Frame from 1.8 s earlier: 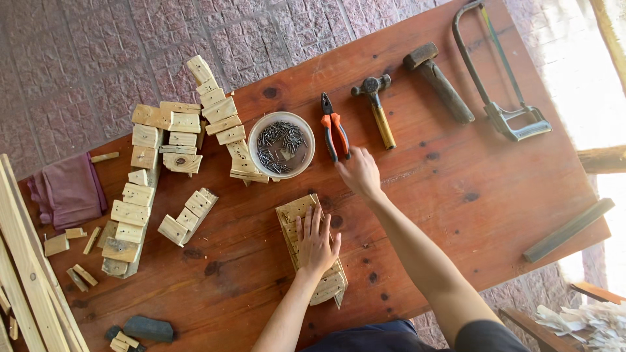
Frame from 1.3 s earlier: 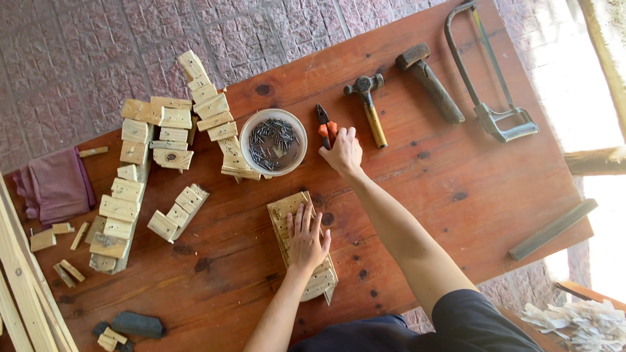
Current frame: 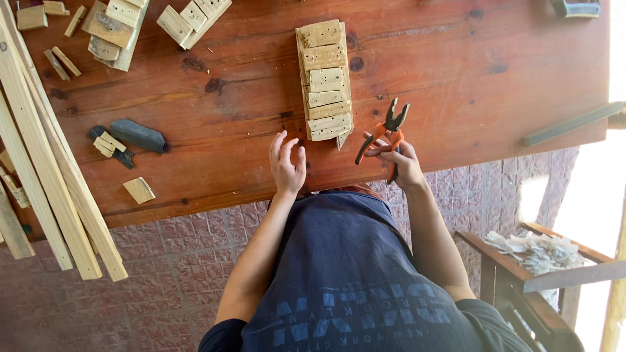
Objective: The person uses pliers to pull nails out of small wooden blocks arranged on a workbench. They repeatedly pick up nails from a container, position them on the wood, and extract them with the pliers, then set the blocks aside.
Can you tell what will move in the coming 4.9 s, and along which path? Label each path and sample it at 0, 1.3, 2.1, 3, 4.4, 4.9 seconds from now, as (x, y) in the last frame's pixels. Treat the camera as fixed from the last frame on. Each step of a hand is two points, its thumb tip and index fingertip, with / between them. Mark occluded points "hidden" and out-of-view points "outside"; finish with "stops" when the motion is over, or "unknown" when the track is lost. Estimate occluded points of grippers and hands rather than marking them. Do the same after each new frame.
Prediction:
orange-handled pliers: (387, 136) (365, 130) (361, 134) (359, 139) (418, 133) (397, 131)
left hand: (301, 147)/(297, 140) (313, 93)/(305, 89) (316, 99)/(316, 97) (318, 98)/(318, 97) (382, 119)/(380, 125) (353, 82)/(353, 87)
right hand: (379, 153)/(378, 125) (375, 140)/(360, 123) (367, 150)/(358, 125) (366, 156)/(355, 128) (411, 152)/(416, 124) (393, 146)/(387, 131)

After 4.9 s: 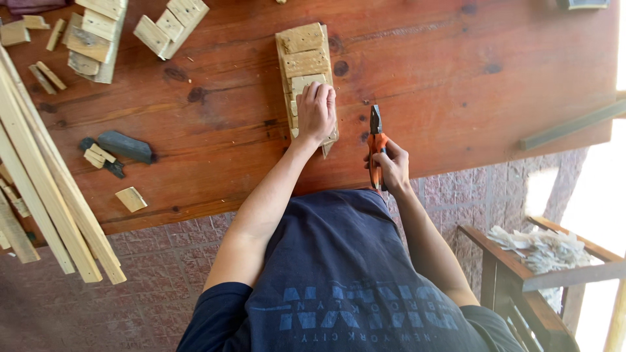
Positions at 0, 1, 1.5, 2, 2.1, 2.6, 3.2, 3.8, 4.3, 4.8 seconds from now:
orange-handled pliers: (377, 143) (376, 106) (367, 108) (355, 103) (353, 98) (341, 111) (315, 144) (312, 148) stops
left hand: (331, 92)/(331, 97) (291, 63)/(292, 63) (302, 58)/(302, 61) outside outside (259, 71)/(256, 61) (300, 149)/(284, 128) (304, 150)/(279, 127) (303, 150)/(284, 128) (305, 153)/(285, 127)
right hand: (374, 157)/(368, 141) (369, 119)/(371, 98) (363, 121)/(363, 99) (352, 119)/(352, 93) (351, 115)/(350, 89) (341, 128)/(335, 102) (323, 163)/(308, 143) (320, 162)/(306, 146) (322, 162)/(310, 142) (319, 166)/(308, 144)

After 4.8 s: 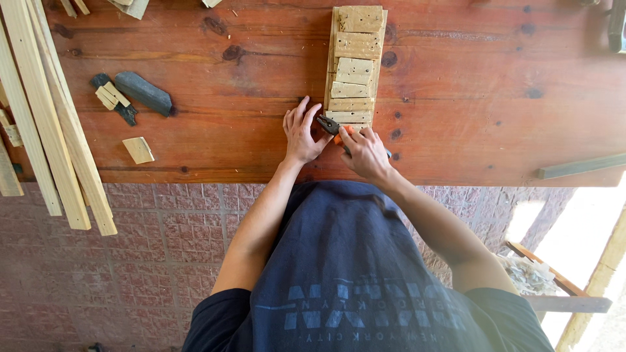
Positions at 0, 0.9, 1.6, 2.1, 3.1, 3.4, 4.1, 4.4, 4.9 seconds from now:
orange-handled pliers: (342, 134) (355, 128) (373, 99) (393, 87) (401, 109) (394, 131) (391, 137) (380, 127) (379, 126)
left hand: (334, 136)/(320, 105) (335, 126)/(328, 110) (357, 74)/(357, 76) outside (338, 119)/(334, 109) (337, 125)/(336, 114) (336, 131)/(335, 122) (334, 113)/(337, 110) (349, 76)/(343, 63)
right hand: (346, 153)/(340, 127) (355, 146)/(354, 121) (367, 119)/(374, 88) (390, 103)/(391, 79) (399, 122)/(398, 99) (391, 146)/(391, 121) (384, 152)/(389, 126) (378, 145)/(378, 123) (381, 142)/(375, 123)

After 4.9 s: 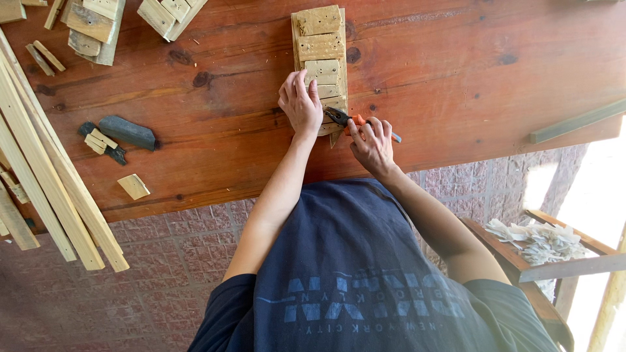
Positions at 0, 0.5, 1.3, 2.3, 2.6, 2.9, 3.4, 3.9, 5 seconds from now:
orange-handled pliers: (353, 123) (353, 123) (351, 123) (359, 95) (375, 89) (375, 90) (347, 106) (328, 118) (320, 127)
small metal nail: hidden hidden hidden (324, 49) outside hidden hidden hidden hidden
left hand: (314, 81)/(306, 70) (317, 81)/(311, 70) (316, 79)/(310, 71) (320, 52)/(321, 49) outside outside (277, 70)/(277, 64) (296, 117)/(289, 106) (299, 126)/(294, 117)
right hand: (359, 138)/(348, 122) (358, 139)/(349, 117) (358, 137)/(348, 115) (356, 107)/(357, 84) (370, 102)/(373, 79) (371, 102)/(373, 80) (353, 123)/(347, 97) (335, 135)/(324, 116) (326, 143)/(318, 122)

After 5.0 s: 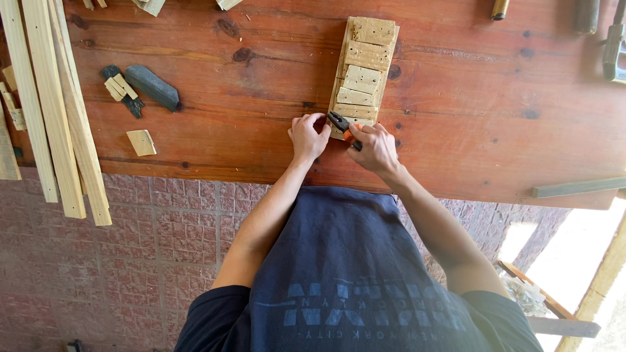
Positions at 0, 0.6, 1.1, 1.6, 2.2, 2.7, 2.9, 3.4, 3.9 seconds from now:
orange-handled pliers: (350, 132) (349, 131) (359, 128) (389, 109) (399, 112) (399, 114) (396, 118) (389, 120) (389, 115)
small metal nail: hidden hidden hidden (367, 59) outside hidden hidden hidden hidden
left hand: (328, 126)/(325, 116) (329, 126)/(326, 118) (342, 118)/(343, 113) (364, 63)/(365, 63) outside (345, 38)/(347, 36) (329, 73)/(332, 71) (349, 78)/(348, 70) (353, 75)/(352, 66)
right hand: (352, 148)/(349, 126) (352, 147)/(350, 126) (363, 145)/(361, 120) (387, 124)/(393, 102) (395, 126)/(402, 107) (395, 129)/(403, 107) (395, 133)/(400, 110) (387, 138)/(387, 117) (387, 133)/(382, 114)

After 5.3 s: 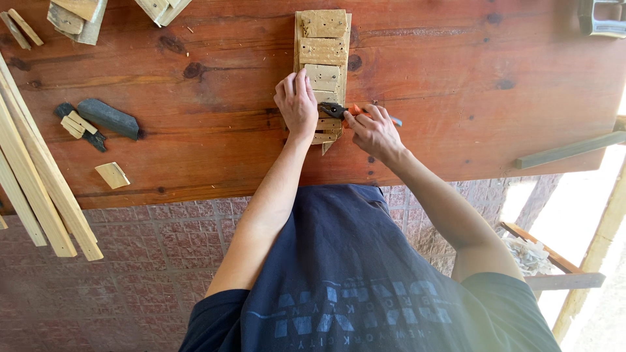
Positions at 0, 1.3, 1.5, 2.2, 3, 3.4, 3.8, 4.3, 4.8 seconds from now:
orange-handled pliers: (351, 114) (353, 96) (358, 90) (373, 80) (351, 103) (332, 118) (331, 117) (322, 116) (326, 103)
small metal nail: hidden hidden (348, 53) outside hidden hidden hidden hidden hidden
left hand: (306, 79)/(305, 70) (340, 63)/(340, 61) (347, 52)/(346, 53) outside (288, 90)/(289, 86) (295, 109)/(292, 101) (297, 116)/(293, 105) stops
right hand: (358, 131)/(345, 113) (350, 109)/(354, 86) (351, 102)/(361, 84) (365, 91)/(368, 78) (351, 119)/(351, 95) (338, 134)/(332, 111) (335, 133)/(327, 113) (330, 128)/(318, 113) (334, 120)/(327, 99)

